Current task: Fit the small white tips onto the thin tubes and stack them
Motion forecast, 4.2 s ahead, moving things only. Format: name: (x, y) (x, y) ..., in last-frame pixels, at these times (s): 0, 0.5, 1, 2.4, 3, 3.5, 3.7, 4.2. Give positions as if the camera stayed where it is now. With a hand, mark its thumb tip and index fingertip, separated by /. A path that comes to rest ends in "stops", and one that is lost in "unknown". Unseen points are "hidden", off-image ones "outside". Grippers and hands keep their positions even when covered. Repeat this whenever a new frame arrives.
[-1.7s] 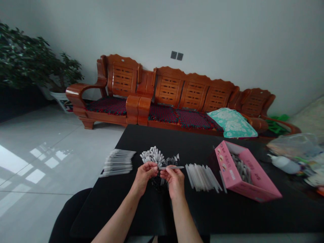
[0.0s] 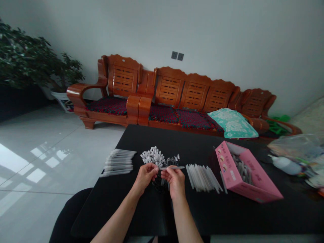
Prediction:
translucent pen tube: (172, 168) (171, 168) (171, 168) (177, 170) (174, 172) (160, 171) (156, 172) (155, 173)
left hand: (160, 168)/(158, 171) (160, 169)/(158, 169) (160, 168)/(158, 168) (145, 164)/(147, 162) (158, 164)/(156, 166) (149, 161)/(150, 158) stops
right hand: (168, 167)/(169, 167) (168, 166)/(169, 167) (167, 167)/(169, 167) (174, 169)/(175, 171) (172, 171)/(171, 173) (160, 172)/(155, 176) (157, 173)/(152, 177) (155, 174)/(152, 180)

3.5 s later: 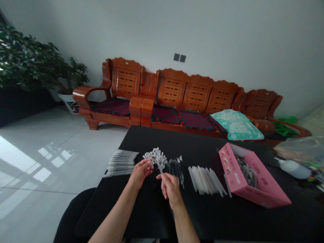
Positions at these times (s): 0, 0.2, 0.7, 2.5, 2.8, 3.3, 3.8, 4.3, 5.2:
translucent pen tube: (162, 173) (158, 173) (157, 174) (119, 159) hidden hidden hidden hidden hidden
left hand: (151, 162)/(152, 159) (149, 161)/(149, 160) (152, 162)/(151, 159) (110, 155)/(110, 155) (111, 158)/(110, 158) (110, 157)/(109, 156) (121, 156)/(122, 153) (135, 162)/(137, 159) (170, 170)/(168, 171)
right hand: (162, 173)/(157, 177) (160, 175)/(155, 178) (158, 175)/(154, 181) (163, 177)/(160, 181) (165, 177)/(162, 181) (195, 177)/(195, 175) (198, 179)/(198, 180) (197, 176)/(197, 178) (178, 178)/(177, 182)

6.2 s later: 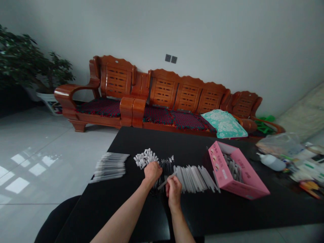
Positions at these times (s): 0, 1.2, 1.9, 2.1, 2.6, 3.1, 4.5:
translucent pen tube: (168, 180) (172, 165) (157, 171) (161, 171) (168, 175) (169, 176) (167, 167)
left hand: (160, 167)/(159, 168) (152, 173)/(152, 176) (146, 159)/(154, 158) (141, 159)/(150, 158) (146, 174)/(149, 173) (149, 171)/(149, 170) (153, 170)/(153, 171)
right hand: (169, 178)/(168, 183) (173, 163)/(172, 165) (155, 170)/(154, 170) (162, 170)/(161, 171) (170, 173)/(169, 174) (170, 173)/(169, 173) (168, 165)/(168, 168)

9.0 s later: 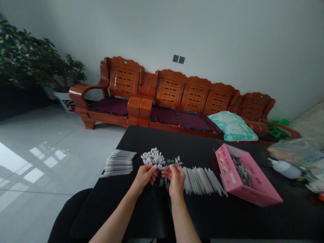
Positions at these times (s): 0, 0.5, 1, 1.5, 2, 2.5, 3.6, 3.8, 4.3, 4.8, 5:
translucent pen tube: (170, 166) (170, 167) (170, 169) (170, 169) (176, 172) (167, 176) (155, 175) (154, 174) (154, 175) (156, 175) (156, 176)
left hand: (158, 167)/(157, 173) (159, 168)/(157, 175) (161, 173)/(158, 174) (161, 173)/(158, 177) (146, 165)/(146, 163) (147, 165)/(149, 164) (146, 161)/(147, 159) (147, 160)/(148, 159) (149, 161)/(150, 164) stops
right hand: (170, 164)/(170, 166) (171, 165)/(170, 168) (171, 165)/(170, 169) (171, 166)/(171, 170) (175, 170)/(175, 172) (166, 174)/(164, 177) (156, 176)/(154, 183) (155, 175)/(153, 182) (154, 175)/(152, 182) (155, 173)/(155, 183) (155, 172)/(153, 180)

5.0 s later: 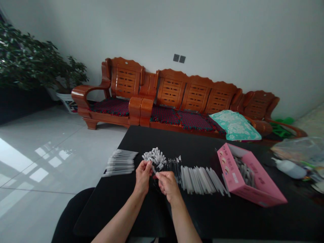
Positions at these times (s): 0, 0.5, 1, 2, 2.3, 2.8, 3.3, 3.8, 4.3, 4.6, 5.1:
translucent pen tube: (157, 175) (142, 166) (121, 169) (119, 174) (118, 176) stops
translucent pen tube: hidden hidden hidden hidden hidden hidden hidden (185, 175) (179, 170) stops
left hand: (152, 162)/(151, 166) (133, 158)/(132, 158) (110, 161)/(108, 162) (110, 162)/(109, 159) (124, 163)/(119, 156) (133, 165)/(131, 156) (145, 174)/(147, 166) (144, 175)/(148, 168) (157, 174)/(158, 171) (164, 172)/(162, 173) (159, 168)/(160, 171)
right hand: (157, 172)/(155, 179) (162, 169)/(159, 173) (166, 173)/(163, 176) (172, 173)/(169, 175) (177, 172)/(174, 174) (182, 175)/(180, 176) (184, 179)/(184, 180) (186, 177)/(185, 177) (176, 172)/(175, 172) (176, 172)/(174, 171) (176, 168)/(174, 169)

